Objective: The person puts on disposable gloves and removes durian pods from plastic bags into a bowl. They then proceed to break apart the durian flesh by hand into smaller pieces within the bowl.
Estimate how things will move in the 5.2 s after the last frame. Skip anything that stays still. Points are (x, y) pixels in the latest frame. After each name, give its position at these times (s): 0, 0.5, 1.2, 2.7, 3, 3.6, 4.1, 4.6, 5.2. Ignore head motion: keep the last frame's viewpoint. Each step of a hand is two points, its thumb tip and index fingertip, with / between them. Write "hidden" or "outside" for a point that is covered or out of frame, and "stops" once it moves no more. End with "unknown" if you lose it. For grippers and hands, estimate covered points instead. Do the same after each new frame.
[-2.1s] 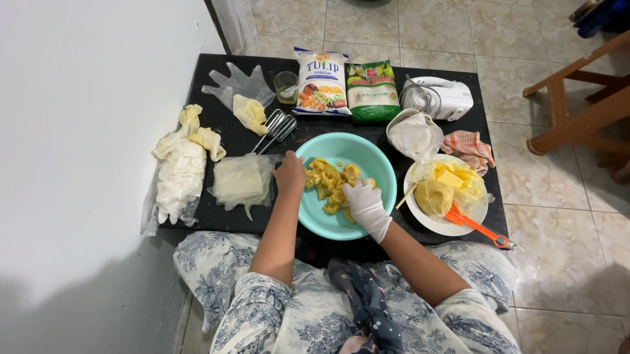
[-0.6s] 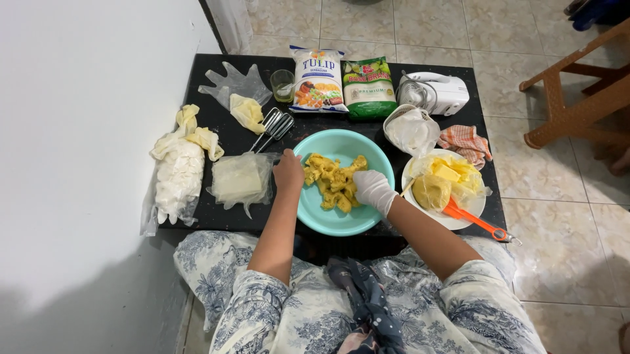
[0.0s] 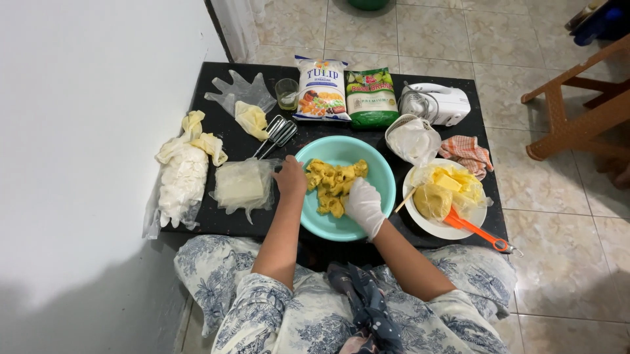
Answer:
right hand: (345, 195)/(358, 186) (336, 199)/(339, 195) (311, 191)/(326, 162) (344, 188)/(348, 185) (327, 176)/(329, 181) (329, 206)/(329, 206) (314, 191)/(314, 194) (331, 197)/(357, 178) (344, 185)/(349, 177)

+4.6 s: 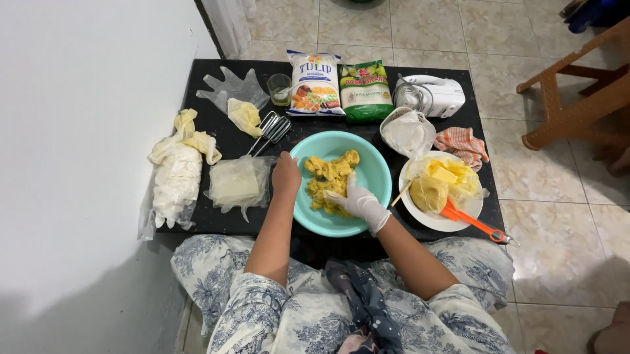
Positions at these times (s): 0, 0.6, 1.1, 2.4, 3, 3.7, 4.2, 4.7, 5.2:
right hand: (328, 194)/(354, 174) (341, 181)/(346, 173) (350, 183)/(353, 172) (345, 187)/(349, 174) (354, 182)/(358, 180) (337, 180)/(332, 150) (331, 170)/(333, 168) (332, 182)/(332, 185) (335, 172)/(333, 175)

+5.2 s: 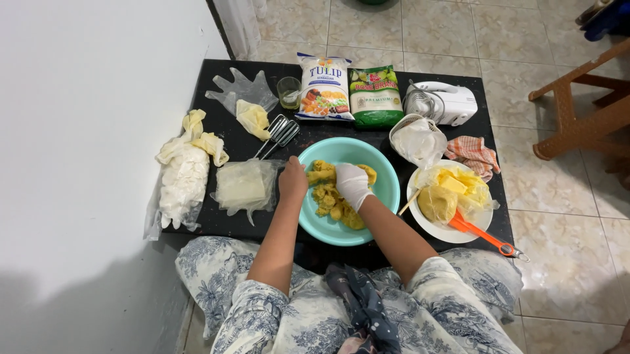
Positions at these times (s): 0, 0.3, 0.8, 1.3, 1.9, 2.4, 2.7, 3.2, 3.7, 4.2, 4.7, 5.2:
yellow durian flesh: (339, 194) (341, 194) (342, 194) (341, 192) (341, 192) (340, 194) (341, 189) (344, 190) (342, 189) (350, 186) stops
left hand: (305, 165)/(297, 167) (305, 165)/(297, 168) (305, 164)/(297, 167) (307, 163)/(298, 166) (304, 164)/(296, 167) (306, 165)/(299, 168) (303, 171)/(295, 168) (313, 158)/(305, 153) (313, 157)/(307, 160) stops
right hand: (343, 177)/(341, 181) (344, 177)/(346, 159) (360, 195)/(368, 177) (354, 186)/(356, 176) (356, 188)/(360, 172) (359, 193)/(364, 184) (359, 176)/(358, 177) (357, 180)/(364, 181) (352, 177)/(353, 177) (315, 190)/(323, 165) (331, 199)/(338, 197) (346, 199)/(349, 200)

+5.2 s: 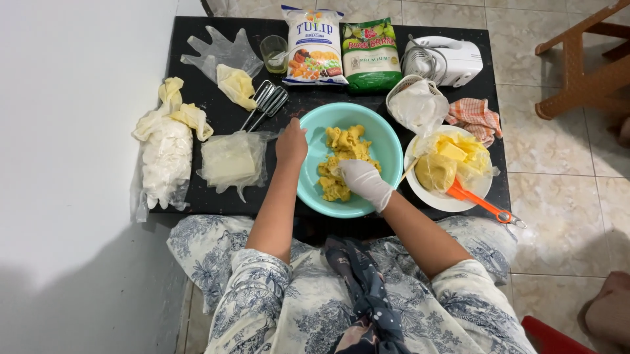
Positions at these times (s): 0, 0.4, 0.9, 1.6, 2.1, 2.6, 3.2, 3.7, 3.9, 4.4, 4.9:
right hand: (341, 172)/(345, 174) (330, 161)/(337, 163) (331, 174)/(334, 169) (355, 153)/(359, 140) (356, 157)/(354, 147) (342, 174)/(338, 169) (341, 156)/(348, 153) (342, 183)/(337, 168) (361, 185)/(359, 156) (359, 187)/(365, 168) (351, 163)/(359, 153)

